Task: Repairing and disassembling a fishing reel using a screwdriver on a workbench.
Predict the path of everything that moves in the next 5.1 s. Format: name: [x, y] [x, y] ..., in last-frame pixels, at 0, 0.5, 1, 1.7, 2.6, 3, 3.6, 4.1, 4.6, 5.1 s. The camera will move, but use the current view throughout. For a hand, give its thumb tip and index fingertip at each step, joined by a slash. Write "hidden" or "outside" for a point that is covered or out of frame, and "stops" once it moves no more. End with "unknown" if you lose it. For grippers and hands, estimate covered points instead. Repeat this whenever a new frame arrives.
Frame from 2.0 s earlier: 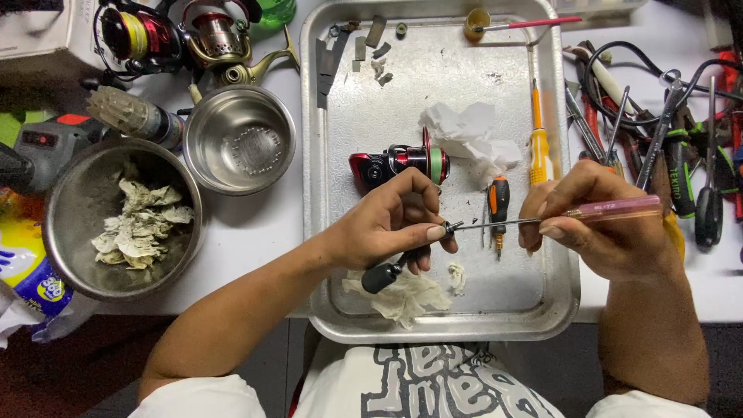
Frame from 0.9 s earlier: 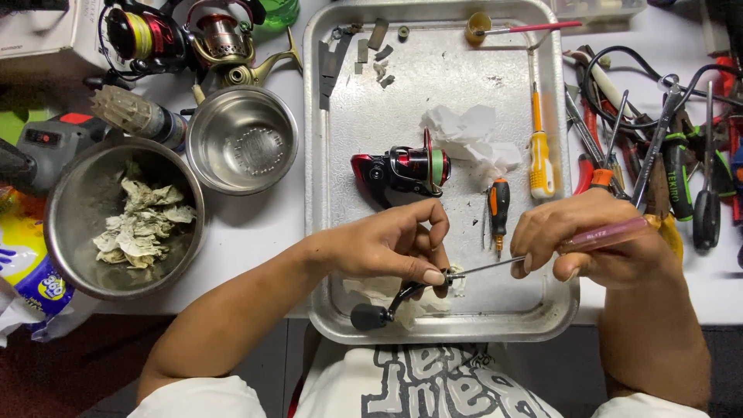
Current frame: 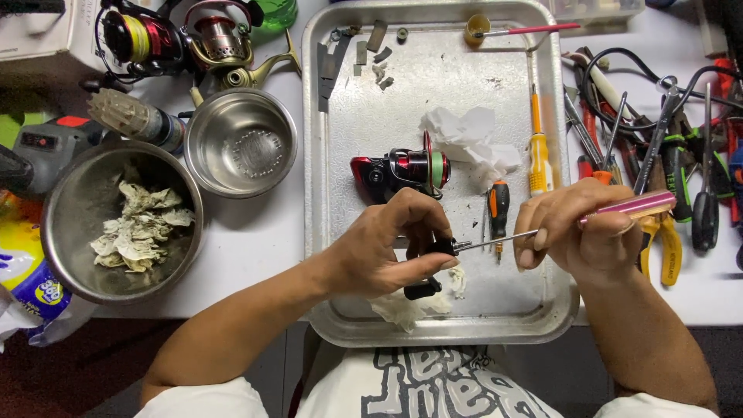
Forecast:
black reel crank handle: [427, 269] [413, 276] [389, 297] [403, 301] [432, 253] [423, 246] [389, 300] [390, 314] [425, 276] [400, 284]
pink-handled screwdriver: [575, 222] [561, 218] [552, 269] [553, 258] [554, 206] [554, 215] [557, 273] [550, 269] [556, 230] [553, 240]
left hand: [449, 266]/[442, 226] [447, 249]/[443, 230] [434, 293]/[426, 269] [437, 290]/[434, 255] [448, 259]/[447, 244] [443, 252]/[438, 222] [434, 292]/[426, 272] [427, 301]/[433, 267] [447, 278]/[443, 236] [442, 258]/[433, 246]
right hand: [613, 222]/[541, 243] [547, 225]/[552, 212] [550, 290]/[537, 292] [562, 289]/[529, 277] [567, 205]/[525, 212] [551, 217]/[526, 221] [551, 297]/[540, 290] [562, 296]/[525, 288] [568, 230]/[532, 241] [538, 251]/[549, 240]

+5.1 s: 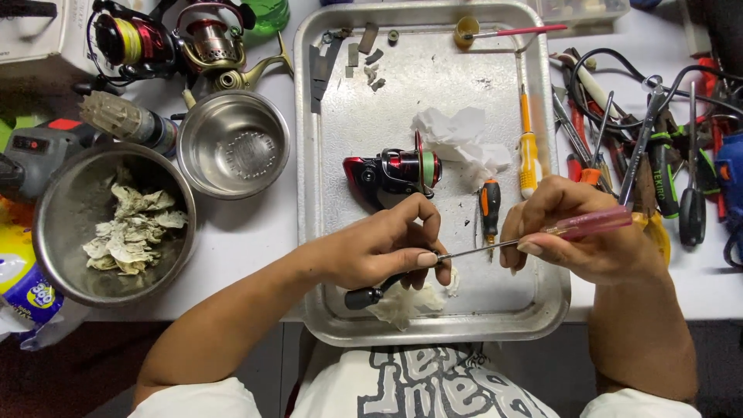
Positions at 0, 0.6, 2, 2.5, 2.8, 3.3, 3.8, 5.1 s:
black reel crank handle: [391, 281] [376, 288] [388, 269] [379, 287] [390, 288] [417, 246] [407, 254] [419, 264]
pink-handled screwdriver: [541, 236] [545, 261] [545, 250] [535, 254] [541, 248] [556, 234] [564, 235] [560, 215]
left hand: [433, 255]/[424, 244] [419, 279]/[421, 258] [424, 250]/[422, 233] [424, 276]/[428, 259] [425, 268]/[427, 240] [436, 267]/[428, 225] [439, 262]/[435, 241] [436, 247]/[446, 212]
right hand: [526, 246]/[537, 236] [528, 281]/[535, 264] [523, 265]/[511, 261] [522, 268]/[498, 267] [527, 260]/[507, 258] [532, 253]/[521, 235] [529, 244]/[521, 229] [507, 225]/[511, 215]

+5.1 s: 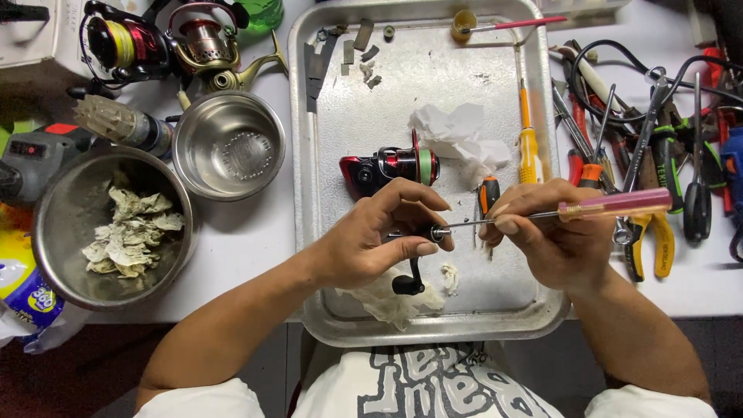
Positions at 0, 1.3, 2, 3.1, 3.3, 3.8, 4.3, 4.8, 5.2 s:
black reel crank handle: [414, 265] [394, 273] [390, 277] [419, 238] [427, 244] [418, 265] [431, 247] [439, 230] [430, 221]
pink-handled screwdriver: [557, 214] [557, 225] [553, 244] [567, 192] [573, 189] [574, 170] [576, 168] [543, 191] [542, 196]
left hand: [432, 247]/[442, 211] [430, 248]/[442, 216] [424, 256]/[430, 237] [418, 232]/[414, 204] [424, 244]/[419, 209] [421, 245]/[434, 214] [428, 228]/[436, 185] [430, 232]/[427, 203] [423, 221]/[426, 196]
right hand: [503, 224]/[508, 213] [505, 237]/[493, 231] [506, 256]/[491, 248] [549, 198]/[524, 200] [553, 191]/[532, 196] [553, 176]/[527, 201] [539, 169]/[521, 167] [522, 186]/[497, 181] [525, 192]/[500, 183]

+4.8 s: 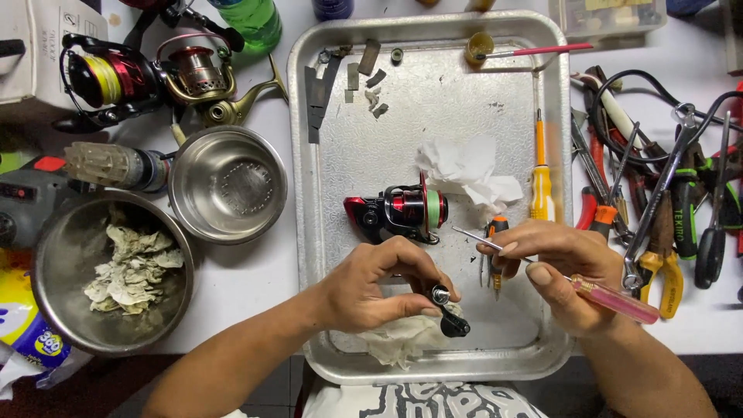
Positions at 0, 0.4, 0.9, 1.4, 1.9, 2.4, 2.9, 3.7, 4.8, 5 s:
black reel crank handle: [446, 310] [437, 306] [424, 316] [408, 298] [407, 254] [382, 307] [397, 302] [403, 301] [414, 311] [414, 311]
pink-handled screwdriver: [557, 276] [557, 283] [554, 274] [563, 258] [568, 228] [524, 303] [498, 322] [560, 254] [571, 299] [576, 300]
stained crumpled tissue: [404, 340] [404, 340] [404, 340] [404, 340] [404, 340] [404, 340] [413, 331] [441, 336] stops
left hand: [436, 309]/[434, 278] [430, 304]/[434, 278] [422, 300]/[416, 259] [415, 275]/[416, 245] [409, 249]/[422, 231] [379, 345]/[373, 305] [395, 326]/[412, 297] [425, 320]/[425, 276] [429, 304]/[425, 277] [430, 303]/[426, 276]
right hand: [536, 270]/[508, 253] [539, 278]/[512, 258] [534, 291]/[514, 252] [566, 272]/[551, 255] [578, 254]/[555, 228] [517, 320]/[514, 314] [489, 342]/[481, 337] [602, 278]/[550, 263] [598, 311]/[553, 293] [600, 316]/[558, 293]

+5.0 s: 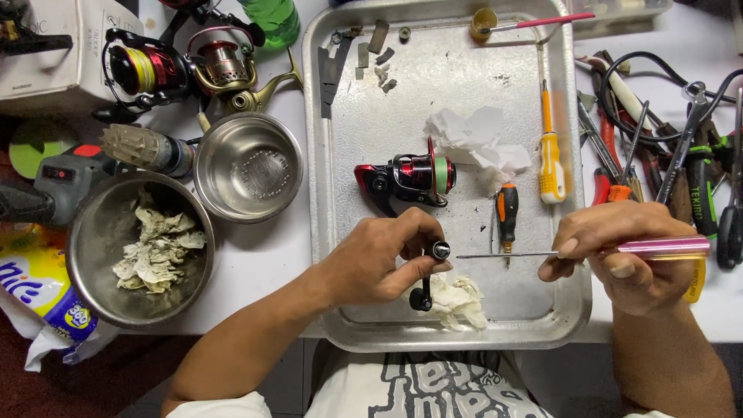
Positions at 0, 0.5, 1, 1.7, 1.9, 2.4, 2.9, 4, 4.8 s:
black reel crank handle: [427, 276] [426, 275] [428, 273] [423, 274] [434, 270] [430, 279] [429, 282] [421, 297] [442, 292]
pink-handled screwdriver: [587, 251] [581, 254] [576, 264] [565, 266] [574, 273] [601, 258] [596, 253] [577, 269] [567, 272]
left hand: [443, 268]/[438, 242] [445, 267]/[445, 243] [447, 273]/[449, 247] [447, 279]/[455, 263] [447, 286]/[463, 269] [447, 281]/[466, 268] [444, 286]/[461, 264] [449, 286]/[455, 264] [446, 306]/[475, 293]
right hand: [611, 262]/[569, 248] [607, 270]/[557, 249] [589, 299]/[542, 259] [556, 290]/[530, 265] [571, 291]/[542, 281] [628, 273]/[582, 258] [626, 265]/[584, 248] [586, 291]/[556, 269] [572, 286]/[545, 285]

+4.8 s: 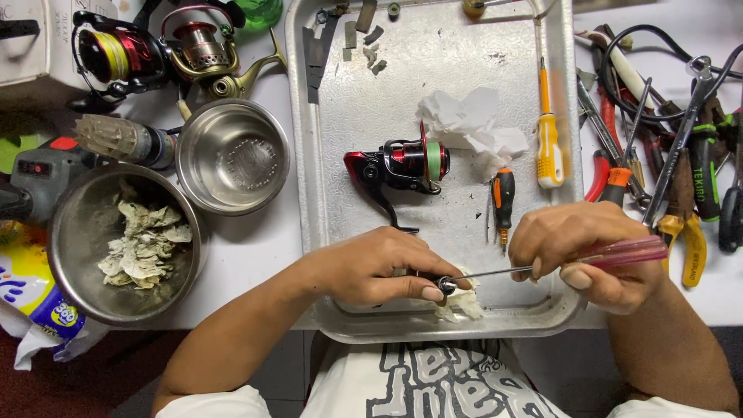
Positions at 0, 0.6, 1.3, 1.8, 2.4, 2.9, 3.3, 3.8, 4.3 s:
black reel crank handle: [434, 282] [439, 300] [422, 272] [413, 269] [398, 209] [384, 199] [386, 209] [384, 221] [431, 271]
pink-handled screwdriver: [563, 262] [539, 260] [485, 236] [463, 255] [461, 263] [467, 269] [467, 269] [464, 264] [462, 260]
left hand: [439, 297]/[468, 283] [430, 304]/[466, 307] [431, 260]/[428, 234] [435, 273]/[447, 246] [399, 214]/[426, 190] [411, 215]/[415, 187] [418, 225]/[420, 199] [417, 223]/[420, 197] [423, 296]/[429, 265]
right hand: [568, 275]/[541, 274] [548, 262]/[526, 269] [464, 256]/[501, 247] [459, 260]/[480, 254] [455, 255]/[464, 240] [499, 195]/[496, 167] [492, 177]/[510, 163] [431, 270]/[429, 260] [477, 269]/[470, 263]

